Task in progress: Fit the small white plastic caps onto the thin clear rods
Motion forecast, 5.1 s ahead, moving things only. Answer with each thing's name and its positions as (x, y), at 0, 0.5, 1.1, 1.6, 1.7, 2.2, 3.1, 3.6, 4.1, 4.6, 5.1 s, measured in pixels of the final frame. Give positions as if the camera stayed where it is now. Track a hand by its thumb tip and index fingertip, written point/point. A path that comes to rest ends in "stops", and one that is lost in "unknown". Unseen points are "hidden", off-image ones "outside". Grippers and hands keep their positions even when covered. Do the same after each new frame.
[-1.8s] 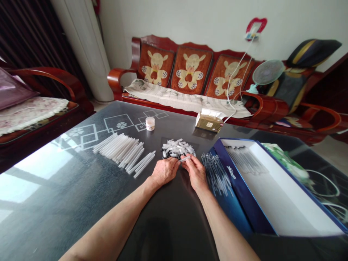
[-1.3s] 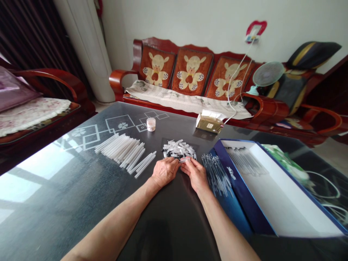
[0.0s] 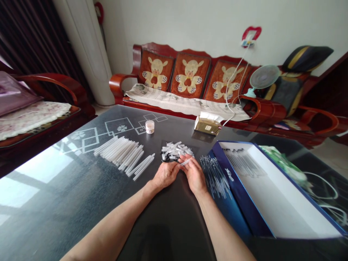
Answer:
translucent pen with white cap: (182, 164) (182, 165) (181, 164) (179, 164) (180, 166) (208, 151) hidden hidden hidden hidden hidden
translucent pen barrel: (144, 168) (144, 168) (144, 168) (144, 168) (144, 168) (144, 168) (144, 168) (144, 168) (149, 167) (169, 175) (180, 174)
left hand: (180, 165)/(178, 172) (179, 167)/(179, 171) (178, 168)/(177, 169) (177, 165)/(172, 162) (179, 168)/(174, 163) (173, 162)/(171, 149) (172, 162)/(176, 159) (164, 164)/(164, 164) (149, 167)/(145, 169) (167, 166)/(175, 164) (181, 171)/(183, 170)
right hand: (190, 160)/(186, 155) (188, 161)/(186, 159) (187, 160)/(186, 159) (182, 165)/(181, 165) (183, 169)/(180, 168) (220, 159)/(217, 158) (262, 162)/(256, 164) (192, 172)/(188, 171) (182, 179)/(178, 178) (182, 179)/(179, 178) (182, 178)/(181, 180)

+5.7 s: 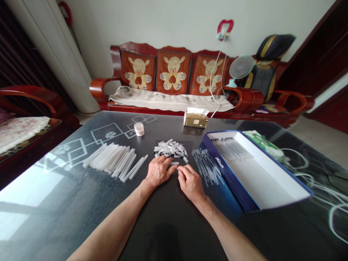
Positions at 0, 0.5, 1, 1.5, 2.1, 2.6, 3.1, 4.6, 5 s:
translucent pen barrel: (170, 163) (170, 162) (165, 162) (158, 163) (160, 164) (158, 164) (160, 163) (158, 159) (158, 160)
thin clear pen refill: hidden hidden (195, 156) (193, 154) (181, 154) (181, 155) (178, 156) hidden hidden
left hand: (175, 164)/(173, 159) (176, 164)/(172, 159) (172, 162)/(175, 154) (173, 161)/(173, 154) (172, 161)/(173, 156) (171, 161)/(171, 162) stops
right hand: (183, 169)/(178, 167) (193, 157)/(195, 159) (195, 151)/(195, 154) (186, 151)/(186, 147) (182, 152)/(178, 154) (177, 155)/(175, 151) (186, 149)/(187, 150) (174, 157)/(175, 154) (174, 158)/(173, 156)

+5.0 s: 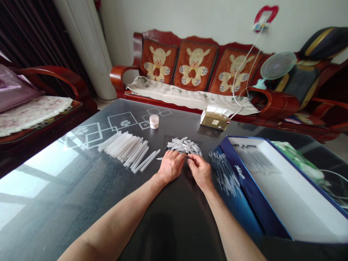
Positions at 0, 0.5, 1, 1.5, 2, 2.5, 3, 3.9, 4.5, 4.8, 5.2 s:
translucent pen barrel: (171, 157) (171, 158) (172, 158) (172, 158) (172, 158) (173, 158) (173, 159) (176, 150) (174, 149) (181, 153) (181, 153)
left hand: (184, 159)/(186, 156) (184, 159)/(186, 156) (185, 159)/(185, 159) (185, 160)/(186, 160) (185, 160)/(185, 160) (185, 160)/(186, 160) (185, 161)/(185, 161) (178, 152)/(177, 160) (177, 151)/(178, 145) (183, 157)/(184, 153) (183, 158)/(184, 153)
right hand: (189, 159)/(187, 156) (189, 160)/(187, 157) (189, 159)/(188, 159) (190, 158)/(188, 159) (190, 158)/(188, 159) (189, 157)/(187, 160) (192, 154)/(188, 161) (190, 156)/(187, 159) (180, 165)/(178, 167) (205, 156)/(202, 152) (202, 158)/(200, 157)

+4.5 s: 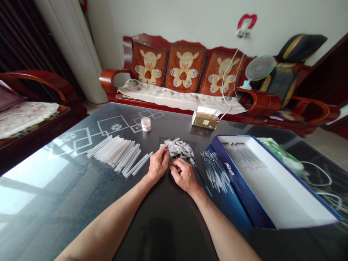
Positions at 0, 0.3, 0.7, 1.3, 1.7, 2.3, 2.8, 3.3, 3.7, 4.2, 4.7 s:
translucent pen barrel: (166, 151) (172, 154) (173, 154) (174, 155) (175, 155) (173, 154) (172, 154) (173, 154) (175, 155) stops
small white plastic cap: hidden (192, 161) (192, 159) (186, 152) (187, 152) (183, 156) (182, 159) (183, 156) (187, 150) (182, 156) (180, 156)
left hand: (168, 152)/(170, 147) (175, 158)/(176, 154) (175, 159)/(176, 154) (176, 159)/(177, 155) (176, 160)/(177, 156) (173, 157)/(174, 153) (173, 157)/(174, 152) (174, 157)/(175, 153) (176, 160)/(177, 156) (176, 161)/(177, 159) (176, 160)/(174, 164)
right hand: (172, 166)/(170, 168) (196, 155)/(193, 152) (194, 157)/(192, 157) (186, 154)/(185, 152) (186, 155)/(186, 152) (189, 158)/(185, 155) (183, 162)/(183, 159) (184, 158)/(183, 156) (188, 154)/(189, 151) (183, 156)/(183, 152) (182, 155)/(183, 153)

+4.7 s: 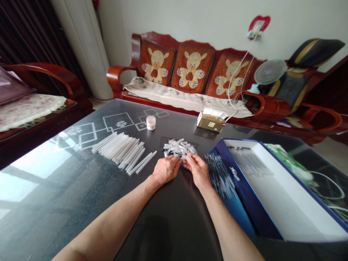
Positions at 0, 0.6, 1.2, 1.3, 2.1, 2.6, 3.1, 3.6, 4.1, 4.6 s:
translucent pen barrel: (180, 159) (180, 160) (182, 158) (182, 158) (244, 161) hidden hidden hidden hidden hidden
translucent pen barrel: (146, 162) (146, 162) (146, 162) (146, 162) (146, 162) (146, 162) (146, 162) (153, 166) (159, 170) (161, 182)
left hand: (181, 161)/(178, 165) (179, 163)/(178, 165) (181, 160)/(180, 154) (181, 161)/(181, 153) (174, 157)/(180, 148) (176, 159)/(180, 157) (169, 154)/(167, 156) (158, 152)/(157, 152) (159, 150)/(160, 151) (158, 180)/(167, 182)
right hand: (187, 157)/(188, 154) (186, 158)/(188, 158) (185, 160)/(184, 158) (185, 162)/(183, 159) (248, 166)/(246, 165) (231, 160)/(231, 164) (222, 162)/(217, 160) (183, 180)/(180, 180) stops

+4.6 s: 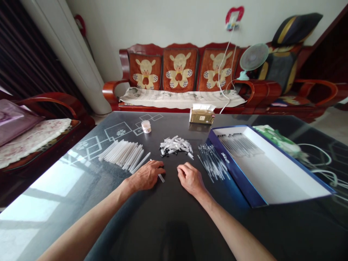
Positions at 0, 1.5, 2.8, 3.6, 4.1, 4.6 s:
translucent pen barrel: (159, 175) (167, 160) (166, 162) (165, 160) (164, 159) (166, 154)
thin clear pen refill: hidden (199, 150) (184, 154) hidden hidden hidden
left hand: (157, 174)/(165, 175) (180, 156)/(181, 155) (179, 157)/(179, 160) (176, 154)/(179, 148) (175, 153)/(176, 150) (179, 153)/(180, 150)
right hand: (180, 169)/(178, 171) (189, 149)/(188, 147) (191, 148)/(189, 146) (192, 156)/(186, 152) (188, 158)/(184, 156) (183, 152)/(183, 150)

